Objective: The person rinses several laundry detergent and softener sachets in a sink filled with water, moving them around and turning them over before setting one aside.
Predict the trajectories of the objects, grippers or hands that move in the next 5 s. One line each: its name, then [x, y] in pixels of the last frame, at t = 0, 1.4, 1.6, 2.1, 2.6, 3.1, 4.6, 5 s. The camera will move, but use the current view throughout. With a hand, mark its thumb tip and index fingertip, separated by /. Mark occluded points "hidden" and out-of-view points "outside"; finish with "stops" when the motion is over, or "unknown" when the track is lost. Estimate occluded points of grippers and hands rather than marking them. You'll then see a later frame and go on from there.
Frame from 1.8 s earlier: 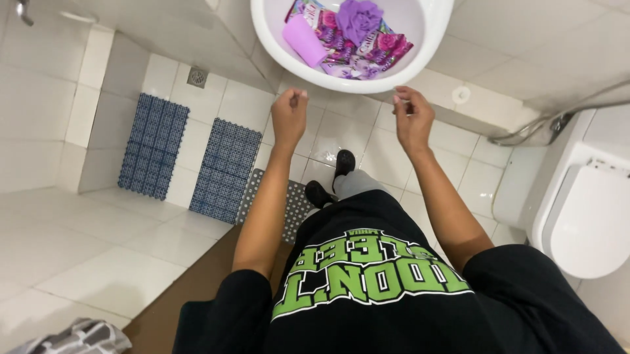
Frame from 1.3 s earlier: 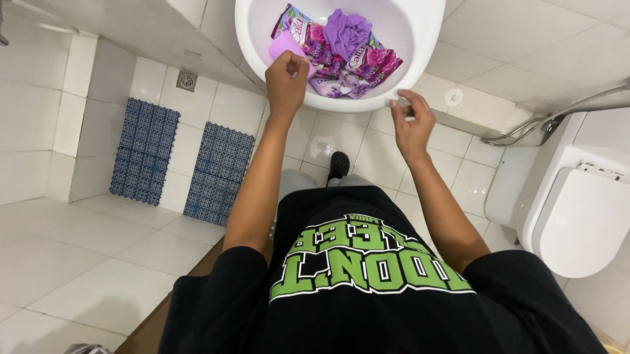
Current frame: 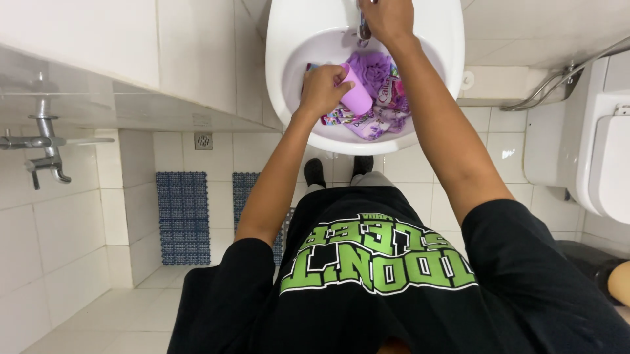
lilac plastic cup: [354, 91] [370, 76] [372, 75] [374, 75] [372, 80] [358, 88] [358, 77] [363, 77]
left hand: [353, 87]/[341, 87] [369, 51]/[366, 55] [369, 51]/[367, 54] [372, 48]/[369, 49] [364, 48]/[363, 52] [343, 37]/[346, 50] [369, 45]/[353, 47] [387, 61]/[363, 41]
right hand: outside/[369, 7] outside outside outside [377, 41]/[373, 43] [348, 41]/[346, 45] outside outside

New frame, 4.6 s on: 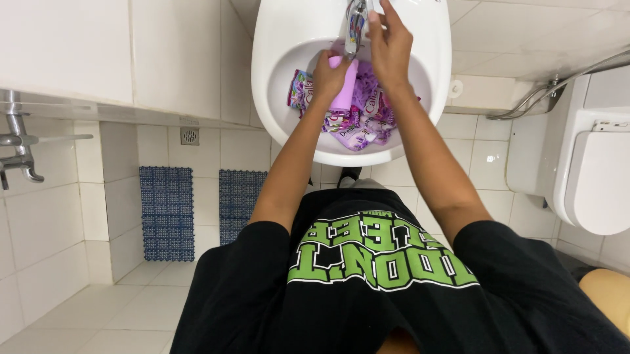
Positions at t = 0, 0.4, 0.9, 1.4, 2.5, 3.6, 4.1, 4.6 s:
lilac plastic cup: [343, 85] [346, 86] [346, 86] [334, 107] [327, 99] [334, 93] [348, 109] [401, 95]
chrome faucet lever: [371, 12] [369, 14] [373, 10] [375, 9] [375, 9] [357, 15] hidden hidden
left hand: [352, 56]/[336, 55] [367, 75]/[345, 52] [362, 66]/[344, 43] [353, 87]/[321, 51] [344, 76]/[320, 58] [352, 83]/[329, 45] [348, 74]/[350, 83] [337, 75]/[339, 95]
right hand: [379, 16]/outside [371, 7]/[373, 7] [374, 7]/[376, 12] [329, 69]/[330, 66] [335, 73]/[338, 68] [363, 32]/[361, 26] [345, 104]/[358, 91] [391, 115]/[411, 63]

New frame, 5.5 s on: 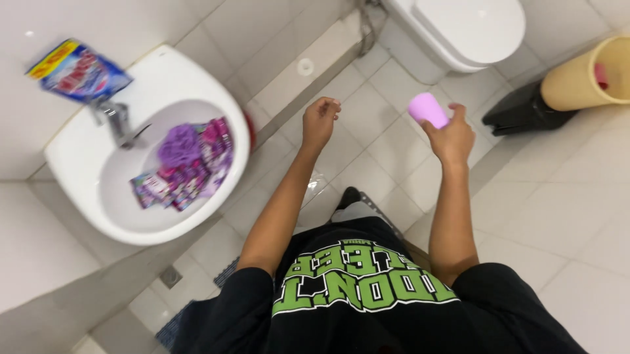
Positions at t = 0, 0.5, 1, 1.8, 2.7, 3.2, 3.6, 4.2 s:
lilac plastic cup: [429, 112] [448, 101] [417, 1] outside hidden hidden hidden hidden
purple mesh bath pouf: [180, 146] [180, 146] [180, 146] [180, 146] [180, 146] [158, 159] [132, 179] [106, 185]
pink floral Calla sachet: [157, 188] [157, 188] [157, 188] [157, 188] [157, 188] [144, 186] [136, 205] [171, 154]
left hand: [334, 98]/[338, 103] [456, 112]/[447, 91] [408, 27]/outside [342, 5]/[320, 8] [230, 179]/[219, 180] [139, 186]/[112, 205] [112, 217]/[98, 219] [126, 152]/[136, 150]
right hand: [421, 123]/[452, 106] [436, 116]/[459, 87] [425, 7]/[428, 2] outside [223, 113]/[201, 97] [175, 169]/[141, 154] [139, 164]/[129, 161] [88, 127]/[81, 116]

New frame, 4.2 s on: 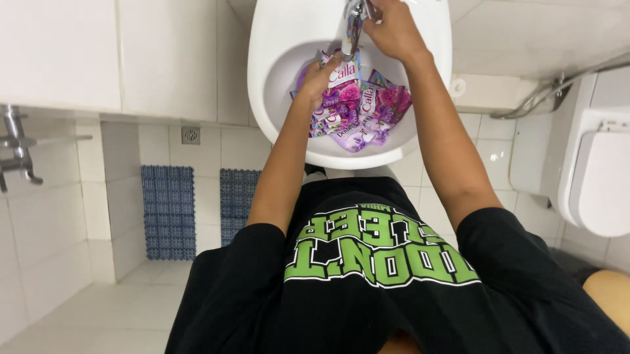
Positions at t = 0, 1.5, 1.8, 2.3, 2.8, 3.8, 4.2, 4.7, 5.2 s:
pink floral Calla sachet: [342, 79] [351, 80] [343, 79] [335, 73] [350, 91] [342, 93] stops
left hand: [340, 60]/[343, 63] [346, 62]/[334, 64] [338, 60]/[333, 63] [332, 65]/[330, 70] [347, 71]/[351, 72] [337, 60]/[359, 68] [330, 60]/[357, 68] [325, 50]/[353, 69] [335, 60]/[359, 74]
right hand: [362, 25]/[367, 9] [351, 63]/[351, 64] [350, 61]/[348, 71] [341, 66]/[347, 62] [353, 67]/[355, 62] [341, 69]/[343, 50] [339, 76]/[341, 53] [344, 69]/[347, 72] [351, 67]/[350, 56]

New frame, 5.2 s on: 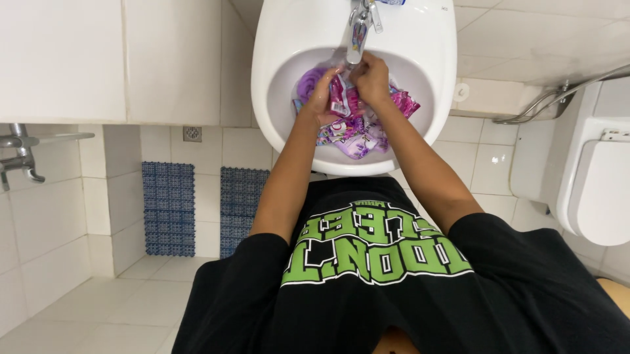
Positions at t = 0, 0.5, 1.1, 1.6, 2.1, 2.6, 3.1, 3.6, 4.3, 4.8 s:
pink floral Calla sachet: [341, 95] [341, 97] [344, 96] [352, 89] [351, 92] [332, 81] [343, 97] [337, 82] [340, 87] [349, 88]
left hand: [335, 66]/[359, 80] [337, 80]/[339, 83] [338, 68]/[339, 80] [338, 70]/[342, 79] [345, 58]/[358, 61] [328, 61]/[354, 66] [337, 70]/[363, 76] [328, 64]/[360, 68] [337, 66]/[337, 74] [335, 67]/[343, 71]
right hand: [351, 73]/[351, 63] [335, 68]/[339, 68] [349, 78]/[353, 70] [362, 71]/[362, 68] [352, 74]/[354, 65] [335, 80]/[336, 57] [340, 80]/[344, 70] [331, 98]/[337, 75] [351, 71]/[344, 73] [365, 72]/[362, 71]

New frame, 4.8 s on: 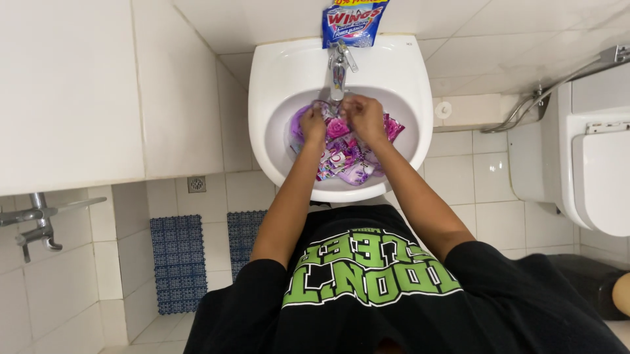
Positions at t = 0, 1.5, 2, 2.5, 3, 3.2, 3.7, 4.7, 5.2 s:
pink floral Calla sachet: [335, 120] [503, 113] [401, 80] [387, 72] stops
pink floral Calla sachet: hidden [344, 156] [349, 119] [331, 128] [336, 129] [334, 131] [334, 133] [346, 130] [353, 128]
left hand: [319, 104]/[326, 106] [354, 143]/[348, 125] [335, 119]/[329, 117] [332, 111]/[331, 114] [324, 108]/[322, 117] [329, 113]/[330, 126] [320, 114]/[321, 132] [330, 102]/[336, 119] [341, 111]/[335, 111]
right hand: [345, 104]/[343, 103] [521, 109]/[525, 107] [427, 57]/[434, 57] [329, 132]/[336, 110] [344, 101]/[340, 113] [339, 103]/[335, 107] [336, 109]/[333, 111] [348, 127]/[358, 130] [363, 135]/[366, 128]

